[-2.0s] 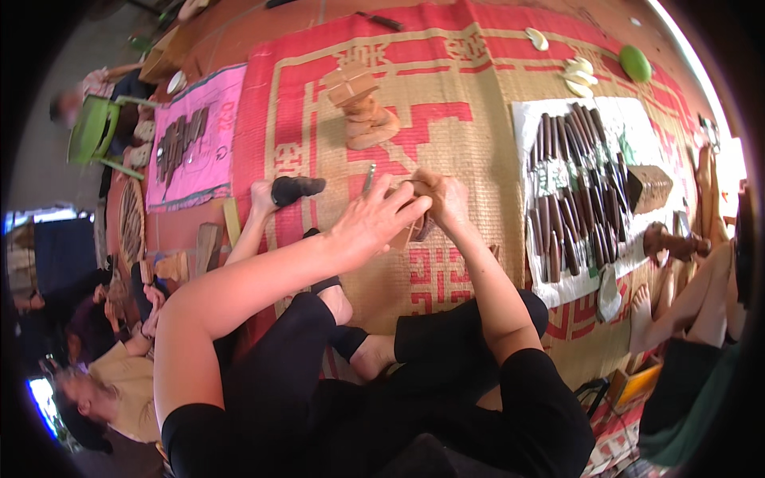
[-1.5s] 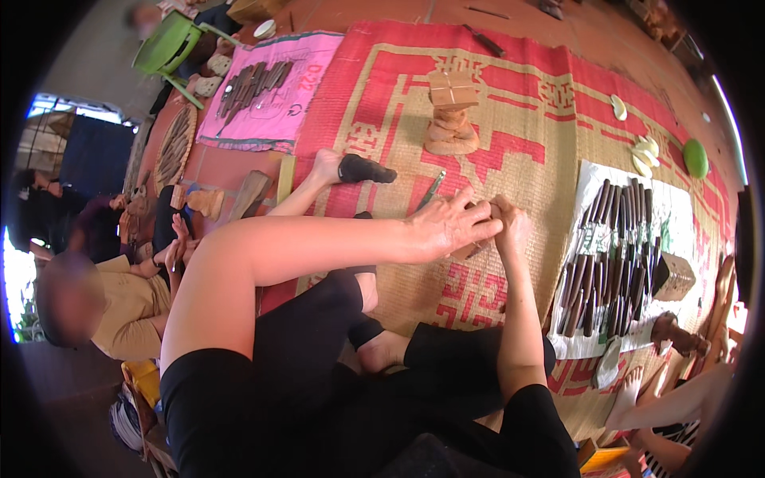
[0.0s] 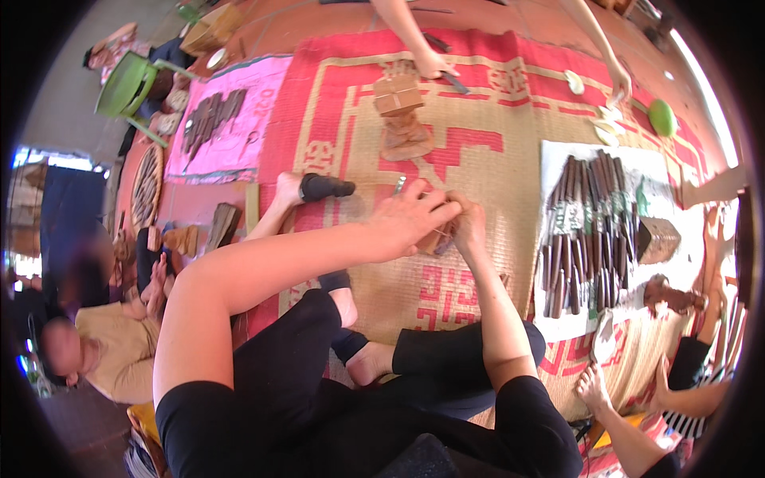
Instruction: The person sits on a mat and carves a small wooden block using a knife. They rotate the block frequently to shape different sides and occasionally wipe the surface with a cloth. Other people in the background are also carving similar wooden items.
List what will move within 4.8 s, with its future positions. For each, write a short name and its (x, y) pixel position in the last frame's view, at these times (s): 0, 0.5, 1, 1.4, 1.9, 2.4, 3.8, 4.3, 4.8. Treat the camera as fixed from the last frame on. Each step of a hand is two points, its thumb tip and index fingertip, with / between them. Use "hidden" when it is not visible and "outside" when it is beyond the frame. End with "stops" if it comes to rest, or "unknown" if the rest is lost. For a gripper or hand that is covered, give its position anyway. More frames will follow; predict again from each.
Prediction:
carved wooden figurine with square cross-marked base: (434, 237) (442, 235) (437, 220) (436, 218) (438, 220) (442, 216) (438, 218) (440, 218) (453, 217)
left hand: (414, 243)/(457, 209) (413, 244)/(462, 203) (411, 234)/(451, 182) (409, 234)/(443, 180) (430, 243)/(448, 180) (424, 240)/(441, 179) (427, 241)/(442, 180) (432, 240)/(444, 178) (453, 235)/(461, 175)
right hand: (448, 205)/(442, 199) (453, 204)/(452, 202) (450, 193)/(447, 198) (455, 198)/(451, 196) (456, 199)/(452, 200) (450, 201)/(451, 204) (454, 195)/(452, 192) (463, 199)/(456, 195) (480, 190)/(477, 185)

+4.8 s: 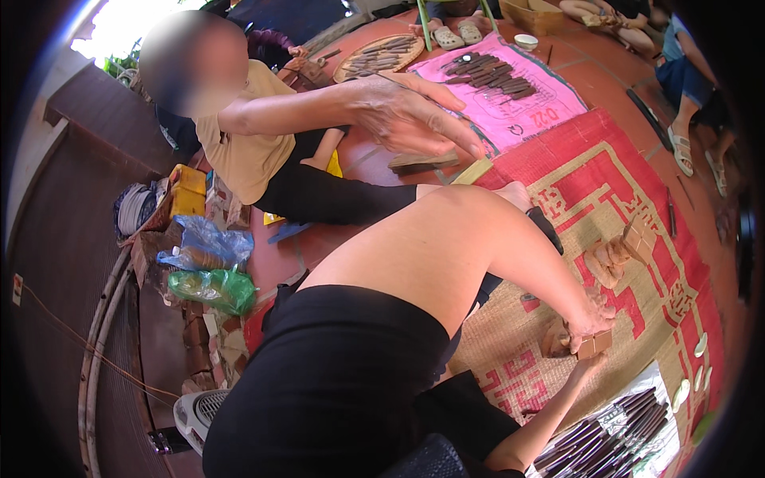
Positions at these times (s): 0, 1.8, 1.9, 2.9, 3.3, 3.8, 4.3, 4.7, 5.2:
left hand: (565, 353)/(607, 323) (558, 306)/(600, 305) (560, 309)/(602, 312) (553, 380)/(593, 373) (548, 414)/(593, 407) (591, 452)/(622, 447) (605, 439)/(631, 434) (611, 425)/(634, 419) (571, 385)/(599, 378)
right hand: (598, 343)/(598, 337) outside outside outside (595, 466)/(601, 458) (631, 371)/(628, 370) (621, 379)/(623, 377) (614, 376)/(615, 374) (613, 356)/(616, 350)

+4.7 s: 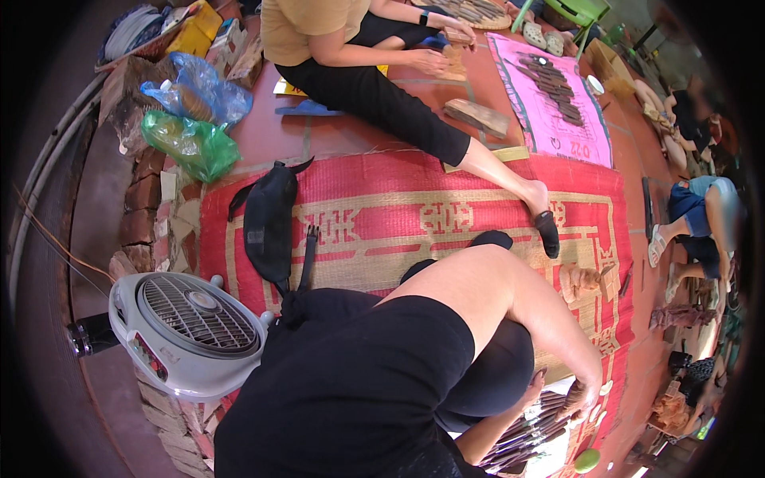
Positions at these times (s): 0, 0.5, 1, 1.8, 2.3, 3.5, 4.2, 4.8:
carved wooden figurine with square cross-marked base: hidden hidden (542, 324) (533, 310) (531, 312) stops
small brown piece of sandpaper: hidden hidden (536, 360) (527, 341) (539, 331) (530, 320) (527, 321) hidden
left hand: (550, 407)/(565, 410) (538, 361)/(558, 364) (547, 320)/(580, 332) (524, 299)/(564, 311) (522, 309)/(556, 319) (521, 298)/(556, 323) (523, 300)/(557, 324) (523, 302)/(556, 329)
right hand: (540, 373)/(541, 372) (550, 356)/(553, 352) (541, 357)/(541, 362) (525, 338)/(524, 339) (537, 332)/(547, 330) (521, 320)/(536, 318) stops

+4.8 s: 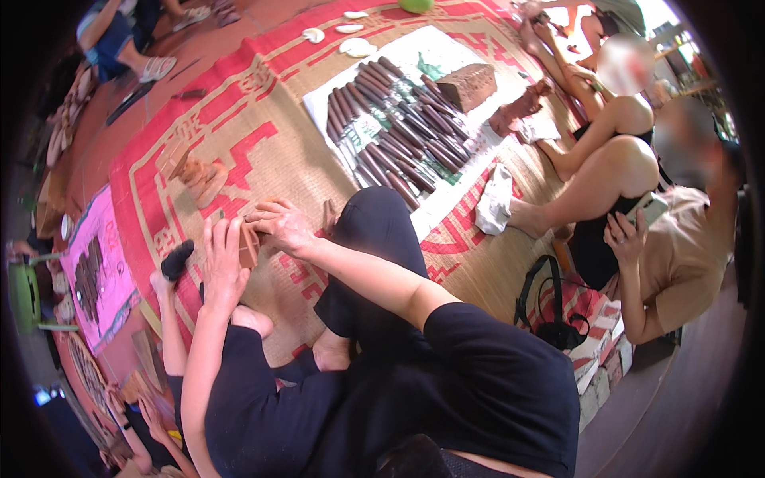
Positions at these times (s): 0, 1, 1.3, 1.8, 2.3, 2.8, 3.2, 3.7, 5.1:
carved wooden figurine with square cross-marked base: (252, 241) (259, 244) (267, 242) (267, 245) (278, 245) (280, 249) (281, 251) (282, 240) (271, 235)
left hand: (241, 271)/(238, 220) (240, 274)/(250, 224) (243, 273)/(255, 226) (247, 275)/(267, 230) (256, 261)/(281, 233) (265, 261)/(288, 238) (266, 262)/(287, 239) (263, 258)/(285, 235) (250, 261)/(271, 224)
right hand: (262, 240)/(250, 224) (261, 236)/(255, 226) (265, 226)/(262, 219) (264, 229)/(260, 221) (273, 221)/(273, 215) (277, 226)/(269, 220) (275, 232)/(268, 224) (278, 226)/(274, 215) (277, 222)/(267, 210)

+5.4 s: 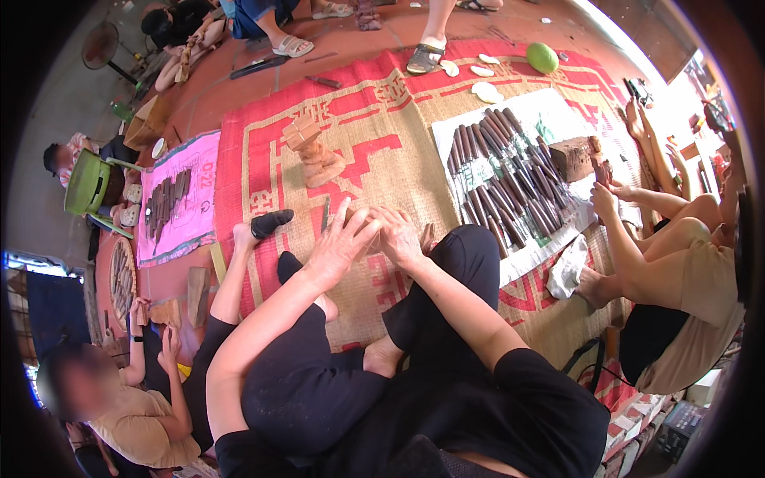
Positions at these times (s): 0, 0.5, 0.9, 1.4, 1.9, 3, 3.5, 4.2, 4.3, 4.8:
carved wooden figurine with square cross-marked base: (373, 237) (377, 235) (379, 234) (375, 237) (375, 237) (357, 233) (356, 232) (365, 235) stops
left hand: (346, 249)/(382, 222) (349, 246)/(384, 221) (350, 248)/(386, 227) (347, 248)/(383, 225) (345, 249)/(382, 224) (347, 257)/(340, 206) (349, 255)/(346, 205) stops
right hand: (374, 230)/(370, 211) (376, 227)/(374, 212) (373, 225)/(375, 216) (368, 227)/(371, 217) (373, 224)/(373, 213) (389, 218)/(389, 207) (361, 245)/(362, 231) (364, 254)/(366, 239) (368, 254)/(372, 240) (372, 246)/(373, 237)

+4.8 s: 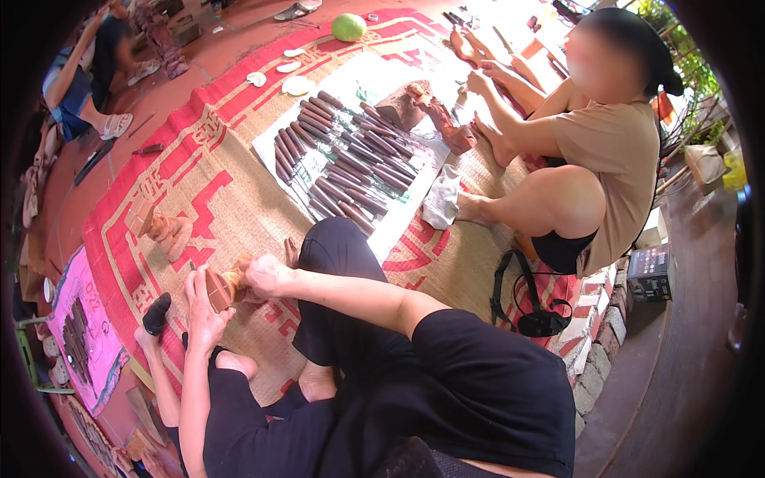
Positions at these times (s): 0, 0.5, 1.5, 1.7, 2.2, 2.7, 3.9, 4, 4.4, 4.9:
small brown piece of sandpaper: hidden hidden (239, 263) (225, 262) hidden hidden (235, 277) stops
right hand: (248, 289)/(244, 279) (246, 289)/(245, 281) (249, 271)/(245, 267) (228, 271)/(226, 266) (255, 283)/(252, 281) (256, 295)/(252, 288) (242, 289)/(238, 279) (246, 297)/(243, 287) (241, 290)/(235, 277) (242, 288)/(239, 280)

